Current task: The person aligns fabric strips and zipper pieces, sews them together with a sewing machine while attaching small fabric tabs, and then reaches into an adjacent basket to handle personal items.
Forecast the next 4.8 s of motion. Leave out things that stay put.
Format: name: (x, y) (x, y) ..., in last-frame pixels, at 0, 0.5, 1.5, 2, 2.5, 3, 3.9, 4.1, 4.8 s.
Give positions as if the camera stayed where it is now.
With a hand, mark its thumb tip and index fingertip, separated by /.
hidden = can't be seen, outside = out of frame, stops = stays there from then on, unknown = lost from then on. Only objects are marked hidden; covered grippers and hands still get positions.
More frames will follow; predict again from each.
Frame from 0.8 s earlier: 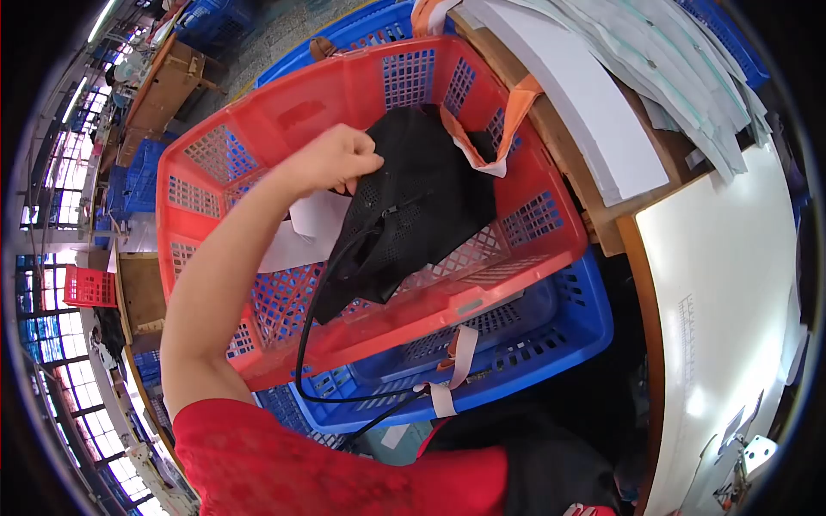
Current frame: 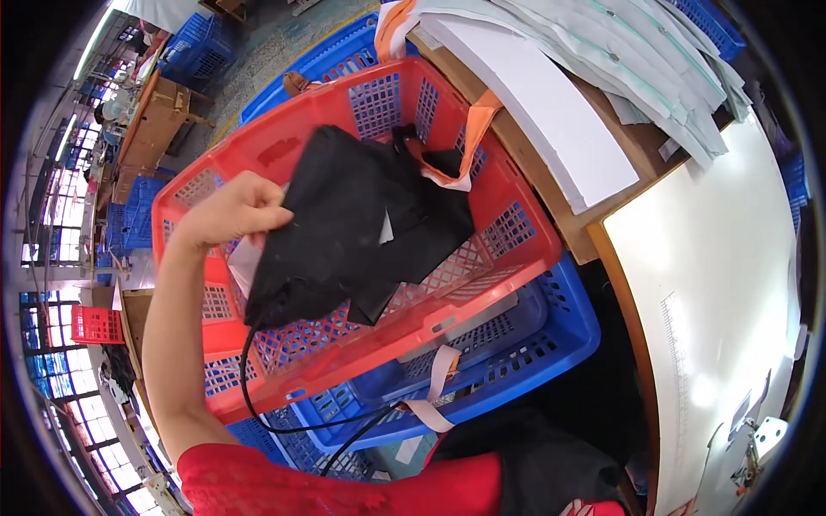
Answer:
black mesh fabric bag: (351, 226) (384, 249) (384, 249) hidden hidden hidden hidden hidden hidden
left hand: (283, 219)/(259, 230) (311, 171)/(298, 170) (284, 251)/(273, 253) (648, 419)/(649, 414) unknown
right hand: (682, 510)/(691, 502) (680, 508)/(691, 504) (683, 505)/(690, 498) outside outside outside outside outside outside

